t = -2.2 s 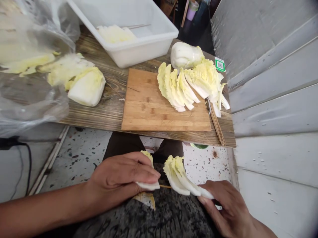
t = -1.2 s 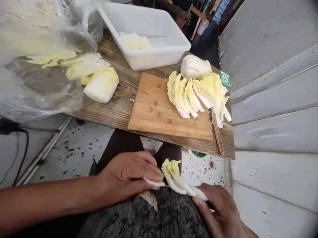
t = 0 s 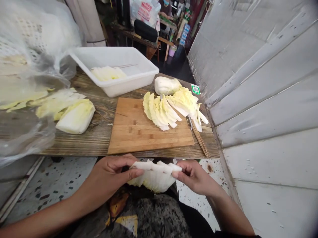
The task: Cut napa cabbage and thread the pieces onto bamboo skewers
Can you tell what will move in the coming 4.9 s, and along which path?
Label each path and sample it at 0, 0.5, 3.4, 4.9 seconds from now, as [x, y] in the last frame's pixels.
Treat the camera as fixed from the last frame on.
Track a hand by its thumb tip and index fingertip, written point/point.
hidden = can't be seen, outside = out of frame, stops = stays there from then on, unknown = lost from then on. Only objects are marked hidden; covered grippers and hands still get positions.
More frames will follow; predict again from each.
bamboo skewer loaded with cabbage leaves: [158, 175] [161, 145] [107, 72] [107, 72]
napa cabbage leaf piece: [141, 173] [146, 135] hidden hidden
left hand: [147, 170]/[146, 173] [151, 136]/[147, 125] [120, 125]/[114, 136] [118, 125]/[107, 135]
right hand: [172, 172]/[182, 179] [177, 148]/[180, 157] [157, 152]/[158, 161] [154, 170]/[156, 170]

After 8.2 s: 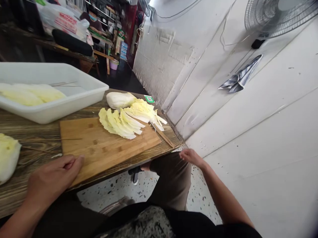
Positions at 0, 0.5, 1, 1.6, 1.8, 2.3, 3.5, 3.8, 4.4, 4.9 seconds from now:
thin bamboo skewer: hidden hidden hidden [170, 139] [175, 147] [180, 146] [144, 146] [139, 147] [143, 148] [148, 148]
napa cabbage leaf piece: hidden hidden hidden hidden hidden hidden [111, 159] [104, 162] [110, 162] [117, 158]
left hand: [83, 158]/[66, 175] [80, 153]/[62, 171] [125, 154]/[137, 143] [163, 146]/[162, 135] [163, 145]/[162, 135] [165, 144]/[164, 134] [110, 145]/[108, 144] [105, 145]/[103, 147] [110, 147]/[108, 149] [117, 143]/[114, 149]
right hand: [180, 154]/[179, 159] [163, 136]/[164, 135] [166, 139]/[166, 141] [176, 145]/[177, 149] [187, 155]/[187, 157] [185, 149]/[181, 148] [145, 149]/[136, 142] [138, 149]/[128, 146] [141, 149]/[131, 148] [145, 149]/[136, 148]

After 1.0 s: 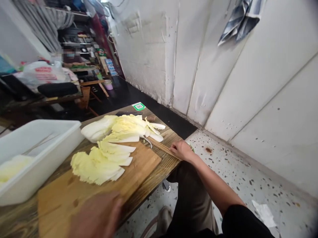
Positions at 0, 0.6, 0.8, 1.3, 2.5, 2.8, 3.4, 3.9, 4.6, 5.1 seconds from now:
thin bamboo skewer: hidden [173, 150] [184, 156] [189, 154] [123, 196] [114, 204] [124, 198] [132, 193] [139, 202] [140, 198]
left hand: [111, 208]/[120, 188] [168, 161]/[163, 146] [168, 160]/[164, 147] [168, 159]/[165, 145] [77, 216]/[76, 214] [67, 223]/[71, 222] [75, 221]/[76, 223] [75, 219]/[86, 217] outside/[103, 233] outside
right hand: [171, 148]/[172, 151] [184, 155]/[186, 160] [203, 162]/[204, 165] [197, 157]/[193, 155] [127, 200]/[108, 199] [114, 207]/[97, 212] [121, 202]/[109, 205] [128, 199]/[117, 200] [136, 209]/[126, 212] [135, 212]/[121, 211]

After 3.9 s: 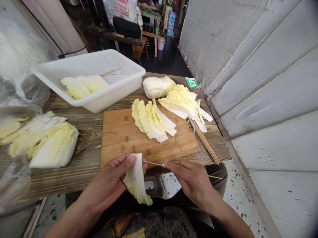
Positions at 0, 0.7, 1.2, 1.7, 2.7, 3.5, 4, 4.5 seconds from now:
thin bamboo skewer: [180, 169] [184, 181] [192, 182] [199, 186] [192, 200] [185, 205] [180, 204] [184, 189]
napa cabbage leaf piece: [137, 180] [141, 192] [146, 190] [148, 190] [151, 187] [157, 192] [158, 192] [171, 183]
left hand: [138, 160]/[139, 160] [148, 189]/[146, 181] [138, 189]/[143, 186] [143, 191]/[149, 188] [144, 197]/[149, 196] [137, 224]/[149, 215] unknown
right hand: [175, 171]/[164, 164] [181, 186]/[169, 180] [184, 190]/[171, 180] [187, 194]/[174, 183] [180, 207]/[166, 194] [165, 219]/[158, 204] [173, 216]/[165, 204] [188, 191]/[178, 193]

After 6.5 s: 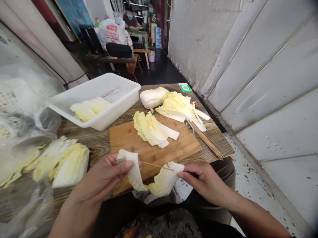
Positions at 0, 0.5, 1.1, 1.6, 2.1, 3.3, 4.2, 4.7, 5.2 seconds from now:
thin bamboo skewer: [174, 171] [179, 173] [185, 170] [187, 170] [189, 175] [200, 215] [209, 170] [209, 158] [212, 159]
napa cabbage leaf piece: [164, 180] [171, 181] [180, 174] [181, 175] [182, 184] [180, 203] [192, 171] [191, 162] [195, 160]
napa cabbage leaf piece: [133, 170] [140, 171] [148, 170] [151, 168] [156, 184] [162, 203] [185, 167] [187, 157] [191, 155]
napa cabbage leaf piece: [161, 127] [161, 127] [161, 127] [161, 127] [161, 127] [161, 127] [161, 127] [162, 127] [157, 142]
left hand: [135, 163]/[136, 161] [144, 166]/[143, 164] [150, 168]/[149, 164] [159, 169]/[156, 167] [159, 175]/[159, 175] [148, 237]/[172, 224] unknown
right hand: [178, 173]/[185, 185] [182, 174]/[187, 187] [188, 171]/[193, 182] [188, 172]/[193, 183] [189, 177]/[200, 188] [199, 229]/[186, 213] [210, 172]/[216, 185] [211, 158]/[214, 170] [215, 160]/[218, 173]

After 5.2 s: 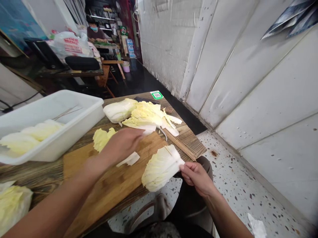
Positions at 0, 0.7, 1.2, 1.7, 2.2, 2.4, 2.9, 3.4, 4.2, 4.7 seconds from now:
thin bamboo skewer: [179, 164] [144, 199] [145, 200] [146, 204] [148, 203] [148, 201] [148, 203] [150, 204] [165, 228] [173, 234]
napa cabbage leaf piece: [163, 170] [145, 202] [146, 203] [146, 206] [149, 206] [150, 204] [149, 205] [151, 208] [156, 218] [156, 227]
napa cabbage leaf piece: [158, 166] [130, 204] [131, 203] [131, 206] [133, 206] [133, 204] [133, 206] [135, 207] [142, 226] [141, 236]
napa cabbage leaf piece: [122, 160] [101, 214] [104, 214] [104, 218] [108, 217] [107, 215] [106, 217] [112, 213] [116, 232] [111, 234]
right hand: [180, 165]/[188, 176] [150, 198]/[165, 205] [151, 199]/[165, 204] [152, 204]/[164, 211] [154, 202]/[169, 211] [155, 200]/[170, 209] [155, 202]/[171, 211] [158, 203]/[171, 214] [172, 226]/[165, 225] outside/[163, 232]

